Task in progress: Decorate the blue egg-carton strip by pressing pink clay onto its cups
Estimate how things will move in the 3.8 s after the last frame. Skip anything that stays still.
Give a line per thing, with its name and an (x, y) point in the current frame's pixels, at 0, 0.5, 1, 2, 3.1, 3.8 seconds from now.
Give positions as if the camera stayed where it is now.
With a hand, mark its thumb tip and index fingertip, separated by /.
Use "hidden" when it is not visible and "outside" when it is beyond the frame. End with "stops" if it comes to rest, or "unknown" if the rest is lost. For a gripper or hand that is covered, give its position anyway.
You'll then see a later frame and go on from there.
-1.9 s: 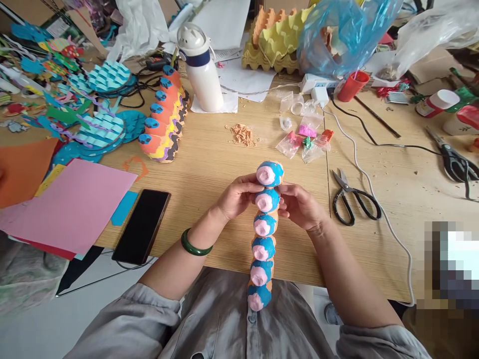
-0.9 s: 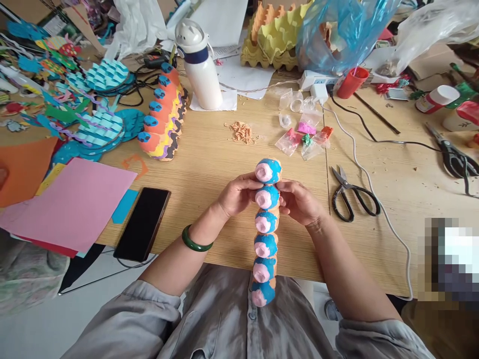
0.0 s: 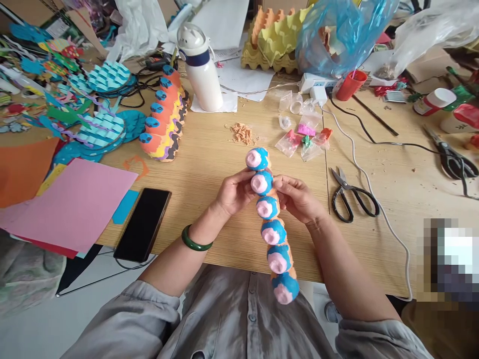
blue egg-carton strip with pink clay tops: (270, 219) (268, 202) (268, 199) (270, 203) (261, 211) (260, 211)
left hand: (257, 171)/(260, 169) (269, 177)/(270, 181) (263, 171)/(255, 180) (266, 172)/(267, 183) (269, 174)/(271, 191) unknown
right hand: (275, 180)/(273, 188) (281, 172)/(281, 178) (287, 167)/(286, 161) (276, 177)/(277, 175) (277, 183)/(279, 180) (277, 183)/(276, 181)

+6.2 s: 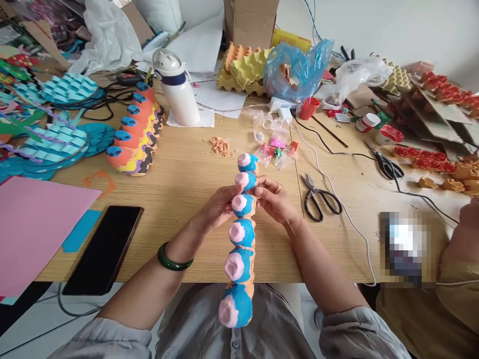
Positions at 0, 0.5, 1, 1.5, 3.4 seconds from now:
left hand: (245, 184)/(243, 202) (248, 185)/(241, 202) (254, 192)/(251, 203) (253, 193)/(250, 202) (245, 180)/(247, 196)
right hand: (256, 190)/(255, 188) (256, 186)/(256, 189) (250, 200)/(257, 197) (251, 204)/(256, 202) (253, 192)/(253, 196)

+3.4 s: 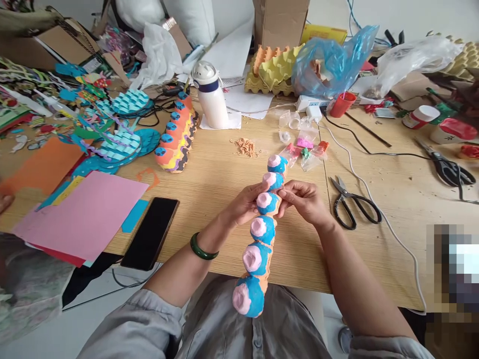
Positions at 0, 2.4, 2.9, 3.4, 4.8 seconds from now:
right hand: (278, 192)/(278, 197) (275, 195)/(277, 199) (285, 185)/(276, 197) (282, 190)/(279, 201) (286, 180)/(280, 198)

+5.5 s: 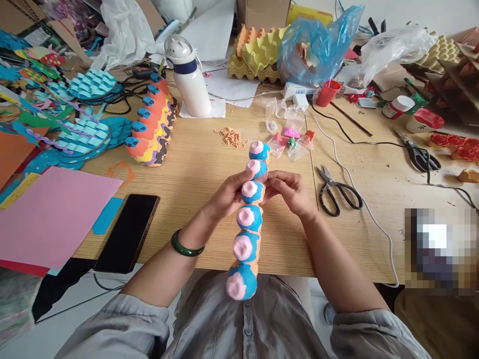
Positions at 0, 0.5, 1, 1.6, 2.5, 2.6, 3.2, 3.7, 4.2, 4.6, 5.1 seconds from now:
right hand: (267, 179)/(261, 184) (268, 171)/(263, 176) (269, 173)/(264, 185) (265, 181)/(266, 185) (264, 175)/(264, 171) (263, 174)/(263, 172) (268, 170)/(267, 171) (256, 184)/(257, 172) (259, 183)/(258, 179) (267, 173)/(270, 175) (273, 166)/(271, 167)

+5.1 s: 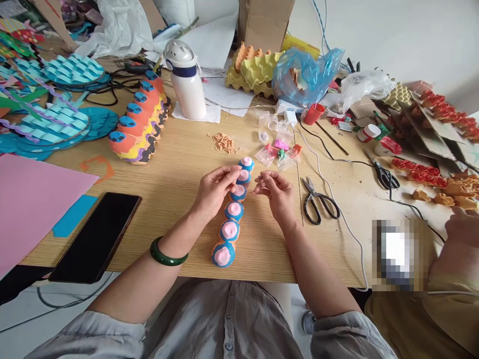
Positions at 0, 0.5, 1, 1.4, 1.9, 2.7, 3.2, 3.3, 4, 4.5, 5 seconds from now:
blue egg-carton strip with pink clay tops: (236, 205) (236, 205) (241, 205) (248, 201) (243, 197) (235, 192) (237, 196) (238, 196) (239, 195) stops
left hand: (240, 170)/(241, 168) (233, 173)/(234, 172) (243, 180)/(240, 188) (253, 181)/(253, 187) (249, 175)/(248, 183) (246, 171)/(242, 182) (247, 172)/(239, 184) (246, 172)/(240, 184) (247, 172)/(245, 184) (252, 178)/(248, 186) (251, 177)/(250, 186)
right hand: (264, 173)/(262, 174) (253, 179)/(255, 183) (257, 178)/(256, 179) (264, 174)/(261, 173) (255, 179)/(256, 177) (248, 189)/(246, 188) (248, 187)/(249, 187) (247, 186)/(249, 187) (249, 191)/(249, 188) (252, 188)/(254, 194) (257, 182)/(255, 190)

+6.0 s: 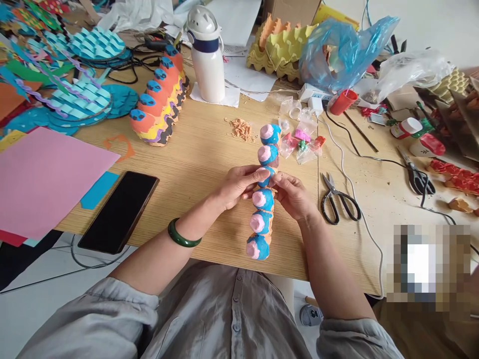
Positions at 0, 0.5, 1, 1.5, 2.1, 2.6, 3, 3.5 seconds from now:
left hand: (275, 171)/(268, 178) (271, 171)/(261, 181) (273, 176)/(264, 183) (273, 177)/(265, 180) (274, 181)/(265, 181) (266, 162)/(259, 176) (269, 167)/(262, 178) (269, 167)/(265, 178)
right hand: (274, 175)/(271, 182) (268, 185)/(267, 183) (264, 192)/(267, 189) (260, 190)/(263, 189) (257, 195)/(265, 195) (276, 177)/(269, 179) (278, 175)/(273, 183) (281, 173)/(273, 181)

